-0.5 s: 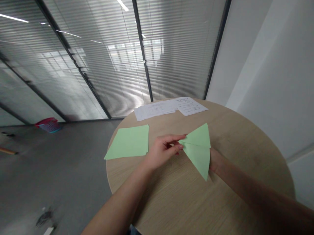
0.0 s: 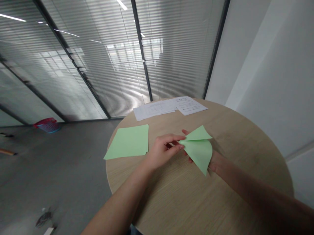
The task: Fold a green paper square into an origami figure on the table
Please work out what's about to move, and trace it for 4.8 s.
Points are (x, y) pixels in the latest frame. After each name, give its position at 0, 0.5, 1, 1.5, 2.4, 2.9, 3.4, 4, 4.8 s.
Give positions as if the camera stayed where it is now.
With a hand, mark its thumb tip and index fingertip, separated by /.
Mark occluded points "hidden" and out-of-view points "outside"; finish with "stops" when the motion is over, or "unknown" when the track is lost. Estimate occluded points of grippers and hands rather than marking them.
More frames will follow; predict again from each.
folded green origami paper: (199, 147) (196, 143) (186, 147) (181, 155) (177, 146) (183, 147) (188, 148) (179, 140) (187, 152)
left hand: (183, 146)/(185, 139) (179, 144)/(182, 138) (175, 135)/(179, 136) (179, 140)/(181, 141) (174, 137)/(172, 130) (178, 141)/(176, 130) (177, 134)/(177, 131) (169, 128)/(169, 127) (179, 138)/(178, 132)

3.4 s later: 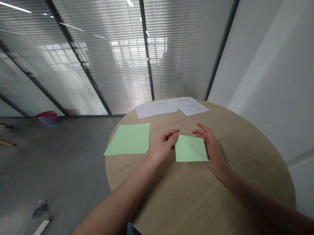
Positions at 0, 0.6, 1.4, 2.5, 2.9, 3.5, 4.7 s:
folded green origami paper: (190, 149) (182, 140) (190, 153) (187, 146) (188, 149) (188, 153) (188, 139)
left hand: (179, 134)/(179, 131) (172, 128)/(172, 126) (183, 138)/(182, 131) (182, 136)/(182, 131) (185, 141)/(190, 138) (183, 138)/(187, 140) (182, 140)/(181, 141)
right hand: (197, 140)/(195, 126) (198, 131)/(181, 137) (188, 162)/(175, 151) (192, 140)/(189, 145) (190, 145)/(186, 137) (187, 141)/(184, 140) (190, 139)/(184, 146)

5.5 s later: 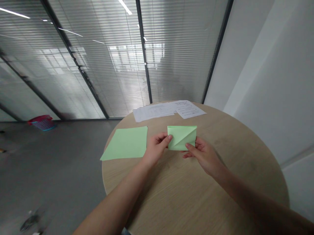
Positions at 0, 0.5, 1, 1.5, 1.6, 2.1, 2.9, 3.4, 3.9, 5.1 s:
folded green origami paper: (182, 138) (178, 139) (182, 135) (188, 163) (187, 158) (185, 156) (188, 163) (191, 159) (191, 156) (177, 135)
left hand: (174, 136)/(175, 139) (170, 131)/(170, 138) (175, 137)/(172, 141) (182, 153)/(180, 157) (181, 148)/(180, 150) (180, 144)/(181, 144) (182, 146)/(182, 147) (184, 148)/(186, 146) (179, 144)/(181, 149) (163, 129)/(166, 138)
right hand: (185, 144)/(183, 141) (180, 148)/(179, 145) (188, 139)/(183, 134) (186, 152)/(187, 156) (186, 148)/(189, 154) (188, 150)/(186, 142) (188, 151)/(184, 152) (193, 143)/(191, 143) (192, 142)/(191, 141) (191, 146)/(181, 144)

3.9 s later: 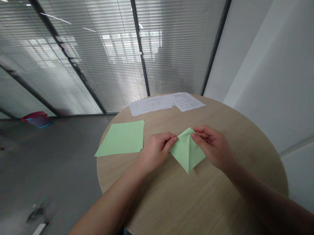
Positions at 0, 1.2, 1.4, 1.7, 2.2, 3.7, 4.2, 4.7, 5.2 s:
folded green origami paper: (188, 150) (174, 129) (183, 135) (189, 145) (187, 148) (179, 149) (181, 155) (182, 152) (182, 160)
left hand: (176, 139)/(178, 144) (158, 123)/(162, 132) (167, 127)/(166, 140) (174, 133)/(177, 138) (173, 134)/(176, 127) (168, 130)/(172, 129) (175, 137)/(179, 135) (174, 136)/(174, 145) (175, 146)/(176, 145)
right hand: (190, 136)/(188, 134) (189, 140)/(178, 138) (190, 143)/(178, 147) (194, 148)/(179, 144) (185, 154)/(178, 150) (196, 131)/(199, 134) (182, 144)/(179, 146) (184, 142)/(180, 143) (183, 146)/(186, 153)

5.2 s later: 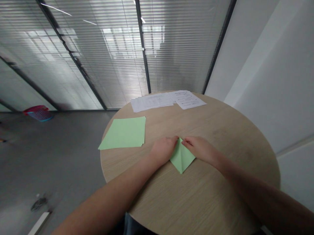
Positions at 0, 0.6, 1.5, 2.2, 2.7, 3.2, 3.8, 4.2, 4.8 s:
folded green origami paper: (182, 155) (182, 156) (182, 158) (184, 163) (182, 168) (182, 161) (182, 160) (183, 161) (180, 162)
left hand: (175, 141)/(176, 141) (175, 147)/(178, 145) (171, 155)/(174, 155) (171, 157)/(174, 156) (173, 158)/(174, 155) (172, 149)/(171, 156) (171, 148)/(169, 158) (170, 152)/(165, 162) (166, 153)/(165, 155)
right hand: (183, 142)/(185, 148) (186, 146)/(182, 143) (186, 148)/(181, 145) (184, 151)/(180, 142) (184, 156)/(184, 152) (183, 146)/(185, 145) (181, 141)/(184, 150) (182, 142)/(184, 150) (180, 145)/(181, 146)

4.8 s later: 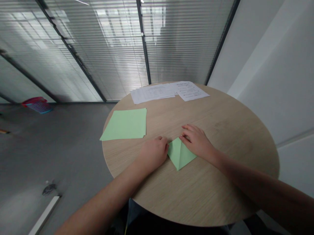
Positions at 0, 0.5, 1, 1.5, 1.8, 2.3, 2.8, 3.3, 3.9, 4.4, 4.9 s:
folded green origami paper: (180, 153) (180, 154) (178, 155) (177, 154) (177, 152) (179, 153) (180, 152) (180, 152) (176, 156) (175, 163) (169, 170)
left hand: (167, 145)/(165, 147) (165, 146)/(166, 145) (172, 149)/(173, 146) (161, 152)/(164, 149) (158, 162)/(158, 163) (172, 147)/(177, 137) (171, 146)/(176, 137) (170, 148)/(177, 137) (170, 147)/(174, 140) (168, 149)/(176, 145) (163, 152)/(169, 152)
right hand: (181, 137)/(182, 138) (179, 138)/(180, 137) (183, 148)/(176, 142) (184, 148)/(177, 139) (183, 145)/(175, 139) (183, 145)/(177, 138) (200, 154)/(193, 152) (191, 142)/(189, 141) (185, 147)/(188, 147) (181, 152)/(183, 151) (183, 143)/(182, 146)

